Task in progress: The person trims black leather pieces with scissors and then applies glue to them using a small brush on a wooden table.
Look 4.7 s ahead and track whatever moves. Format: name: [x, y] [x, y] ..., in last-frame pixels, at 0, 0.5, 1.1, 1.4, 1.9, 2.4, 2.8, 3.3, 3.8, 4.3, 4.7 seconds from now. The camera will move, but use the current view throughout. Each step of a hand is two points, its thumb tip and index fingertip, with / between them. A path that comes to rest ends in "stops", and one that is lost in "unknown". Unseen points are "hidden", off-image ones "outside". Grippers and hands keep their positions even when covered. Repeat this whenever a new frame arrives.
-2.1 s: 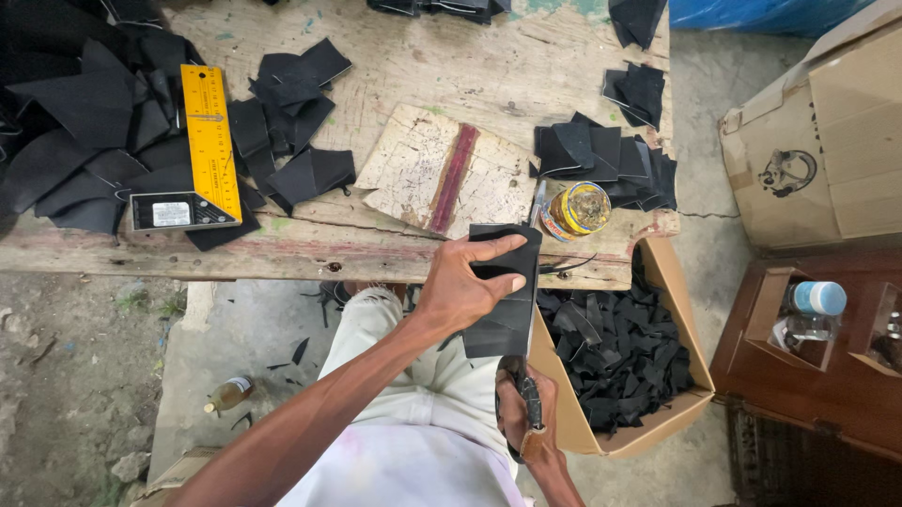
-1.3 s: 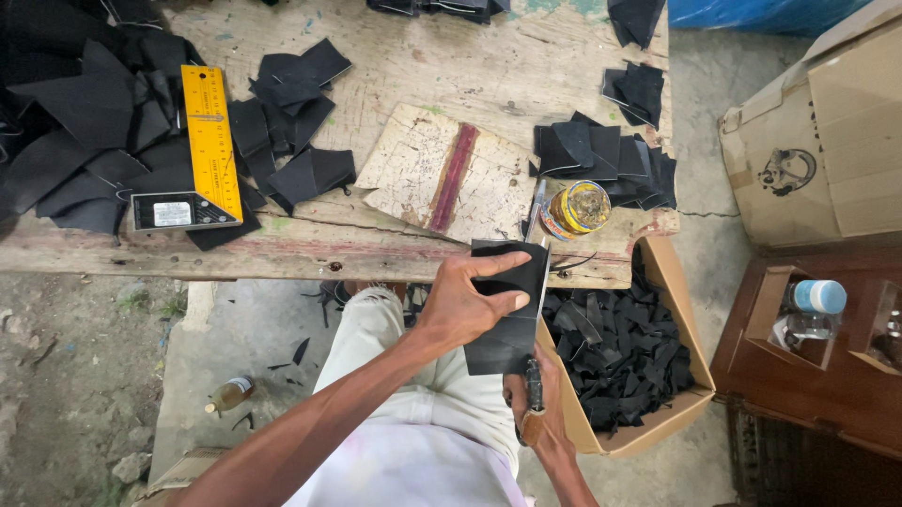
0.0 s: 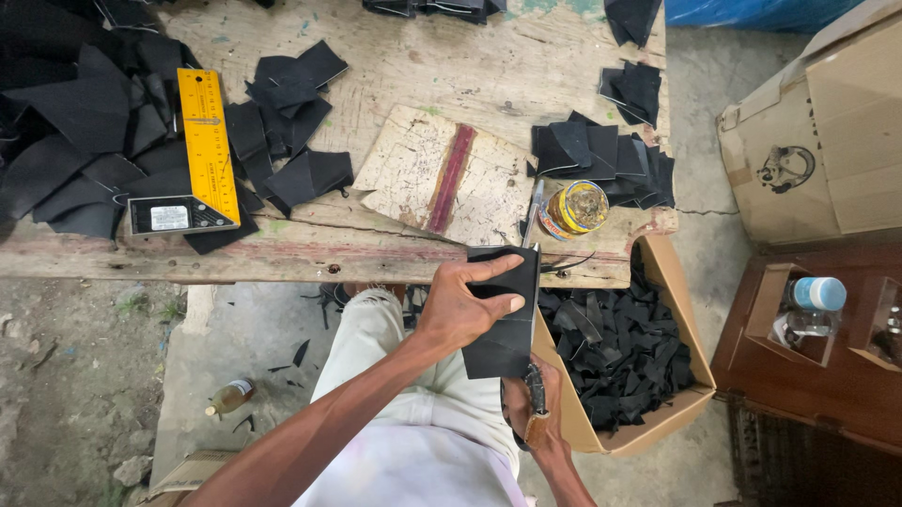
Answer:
large black-handled scissors: [534, 365] [546, 348] [567, 318] [526, 337] [514, 345] [507, 350] [506, 353] [502, 361] [503, 357] [535, 276] [529, 266]
rectangular black leather piece: [502, 313] [478, 294] [412, 203] [428, 192] [458, 191] [458, 194] [464, 194] [463, 199] [469, 197] [468, 219] [463, 218]
left hand: [520, 303]/[519, 259] [487, 271]/[444, 194] [386, 238]/[373, 202] [394, 211]/[392, 199] [432, 200]/[424, 185] [425, 202]/[417, 177] [429, 200]/[453, 162] [453, 215]/[445, 141] [458, 216]/[467, 188] [466, 245]/[475, 207] [476, 258]/[472, 204]
right hand: [503, 363]/[506, 376] [532, 361]/[505, 365] [531, 334]/[529, 333] [495, 360]/[496, 362] [485, 368]/[486, 372] [482, 368]/[485, 374] [481, 372]/[483, 378] [479, 383]/[480, 390] [477, 379]/[479, 385] [503, 290]/[498, 293] [491, 285]/[494, 283]

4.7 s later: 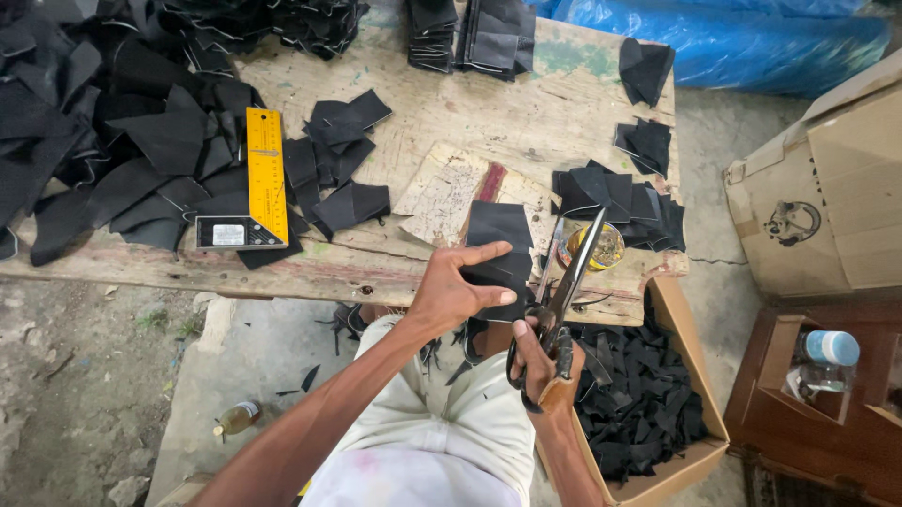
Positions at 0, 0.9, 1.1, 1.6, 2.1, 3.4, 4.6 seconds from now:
large black-handled scissors: [557, 310] [522, 363] [523, 364] [523, 364] [526, 365] [529, 371] [532, 362]
rectangular black leather piece: [499, 262] [504, 236] [507, 237] [507, 237] [506, 241] [510, 246] [515, 264]
left hand: [509, 299]/[507, 249] [516, 281]/[520, 224] [518, 282]/[521, 225] [520, 283]/[523, 227] [520, 273]/[522, 225] [523, 277]/[523, 230] [528, 285]/[528, 252]
right hand: [520, 325]/[522, 324] [501, 375]/[497, 379] [500, 368]/[497, 367] [499, 368]/[500, 372] [502, 376]/[503, 379] [508, 386]/[506, 395] [510, 374]/[509, 384]

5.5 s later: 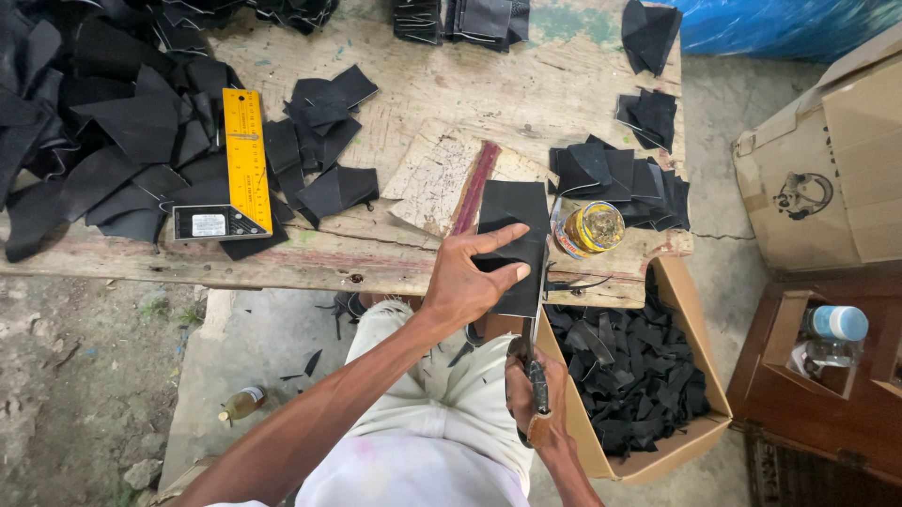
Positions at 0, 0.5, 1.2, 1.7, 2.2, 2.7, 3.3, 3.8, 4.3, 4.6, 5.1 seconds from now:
large black-handled scissors: [533, 348] [518, 371] [511, 377] [523, 369] [521, 373] [514, 378] [507, 375] [513, 373] [512, 379] [512, 381] [504, 385]
rectangular black leather piece: [512, 249] [494, 282] [486, 289] [491, 297] [489, 303] [484, 310] [474, 306] [480, 316] [476, 324] stops
left hand: [525, 273]/[524, 228] [505, 278]/[506, 248] [500, 282]/[501, 244] [505, 289]/[507, 251] [503, 292]/[502, 254] [499, 300]/[498, 264] [485, 286]/[483, 254] [490, 298]/[489, 264] [490, 301]/[492, 271] stops
right hand: [513, 362]/[508, 369] [501, 389]/[497, 403] [494, 393]/[492, 399] [501, 379]/[499, 385] [504, 390]/[499, 394] [497, 394]/[495, 401] [488, 390]/[488, 392] [490, 384]/[490, 388] [492, 394]/[495, 397] [495, 395]/[495, 401] [488, 390]/[485, 390]

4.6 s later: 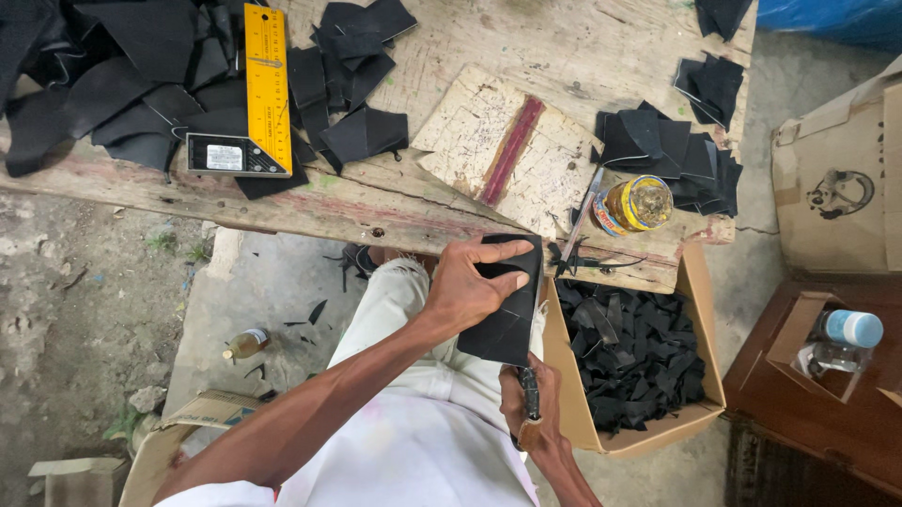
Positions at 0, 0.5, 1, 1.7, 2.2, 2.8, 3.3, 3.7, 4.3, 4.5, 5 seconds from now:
large black-handled scissors: [528, 361] [520, 364] [532, 353] [531, 353] [552, 342] [550, 340] [553, 278] [559, 204] [557, 194] [562, 206] [562, 206]
rectangular black leather piece: [503, 300] [496, 299] [501, 308] [502, 309] [496, 204] [498, 201] [478, 213] [475, 201] [486, 173] stops
worn board with red stripe: [512, 149] [512, 149] [512, 149] [512, 149] [512, 149] [518, 156] [488, 164] stops
left hand: [526, 280]/[530, 248] [519, 280]/[524, 245] [525, 293]/[531, 257] [526, 294]/[533, 256] [513, 183]/[530, 155] [460, 140]/[450, 79] [477, 204]/[458, 128] [465, 172]/[464, 132] [479, 143]/[477, 100] [478, 143]/[474, 80] [430, 150]/[440, 126]
right hand: [509, 372]/[507, 378] [504, 367]/[499, 366] [506, 360]/[507, 350] [513, 367]/[509, 361] [529, 362]/[525, 383] [528, 367]/[528, 388] [542, 312]/[561, 316] [549, 247]/[573, 240] [540, 223]/[545, 215] [502, 223]/[502, 198] [508, 227]/[503, 202]

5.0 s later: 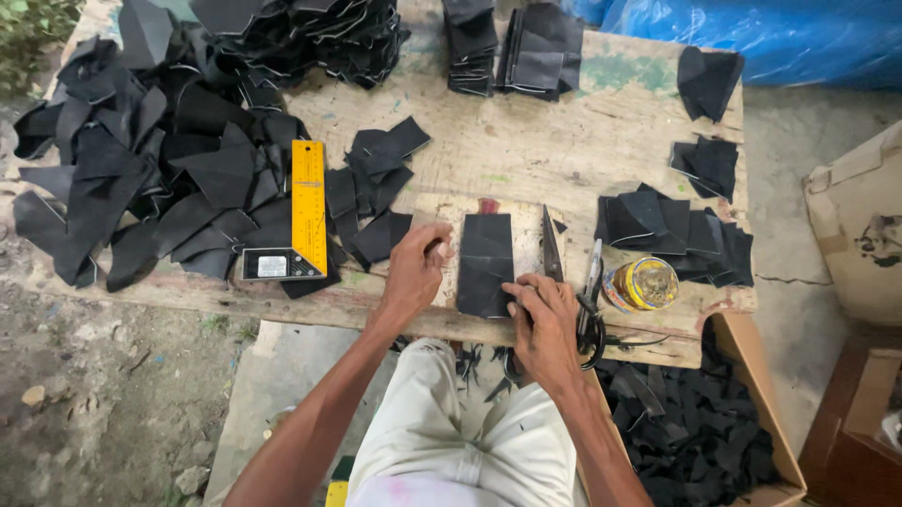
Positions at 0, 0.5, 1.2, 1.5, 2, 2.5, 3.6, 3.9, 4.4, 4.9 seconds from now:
large black-handled scissors: [554, 270] [554, 270] [554, 270] [554, 270] [554, 270] [544, 290] [621, 381] [683, 399] [705, 415] [679, 407]
rectangular black leather piece: [485, 265] [501, 243] [586, 57] [555, 59] stops
worn board with red stripe: [486, 251] [486, 251] [486, 251] [486, 251] [486, 251] [469, 256] [289, 195] stops
clear pen: [592, 277] [592, 277] [592, 277] [592, 277] [592, 277] [592, 277] [592, 277] [583, 266] [580, 334] [523, 305]
bunch of thin black leather trimmings: [624, 344] [624, 344] [624, 344] [624, 344] [624, 344] [624, 344] [624, 344] [624, 344] [611, 335] [542, 285]
left hand: [439, 247]/[446, 227] [478, 256]/[478, 204] [566, 85]/[574, 63] [562, 207]/[568, 187] [465, 255]/[451, 218] [423, 260]/[419, 238] [487, 282]/[500, 257] [568, 284]/[565, 263] [610, 375]/[620, 329] [517, 313]/[532, 296]
right hand: [515, 308]/[507, 286] [527, 311]/[541, 276] [532, 315]/[542, 288] [559, 357]/[569, 351] [603, 359]/[629, 345] [542, 333]/[602, 293] [593, 443]/[653, 416] [641, 455]/[702, 440] [660, 459]/[720, 452] [641, 460]/[697, 445]

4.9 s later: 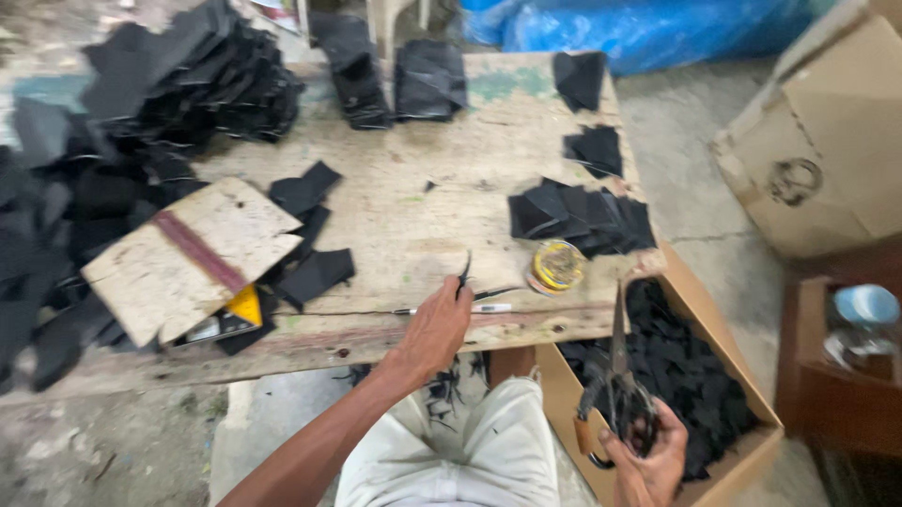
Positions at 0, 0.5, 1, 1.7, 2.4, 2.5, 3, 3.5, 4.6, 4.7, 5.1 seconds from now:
large black-handled scissors: [619, 373] [486, 334] [461, 288] [464, 290] [453, 303] [452, 304] [461, 251] stops
clear pen: [454, 310] [349, 332] [229, 383] [405, 249] [419, 255] [398, 260] [327, 219] [355, 235] stops
yellow glue jar lid: [560, 265] [560, 265] [560, 265] [560, 265] [560, 265] [560, 265] [560, 265] [560, 265] [623, 295] [624, 314] [586, 301]
bunch of thin black leather trimmings: [472, 287] [337, 304] hidden hidden hidden hidden hidden hidden hidden hidden hidden
left hand: [452, 319]/[463, 300] [309, 336]/[311, 324] [197, 419]/[203, 373] [379, 263]/[381, 261] [397, 271]/[402, 261] [367, 281]/[373, 268] [317, 243]/[322, 237] [462, 267]/[474, 251] [610, 325]/[650, 275] [613, 315]/[647, 269] [542, 229]/[531, 180]
right hand: [605, 434]/[653, 407] [500, 379]/[545, 336] [482, 334]/[524, 285] [478, 339]/[513, 295] [476, 337]/[509, 293] [474, 339]/[506, 294] [478, 351]/[501, 320] [552, 321]/[603, 291] [620, 329]/[640, 299] [628, 322]/[647, 300] [584, 305]/[603, 282]

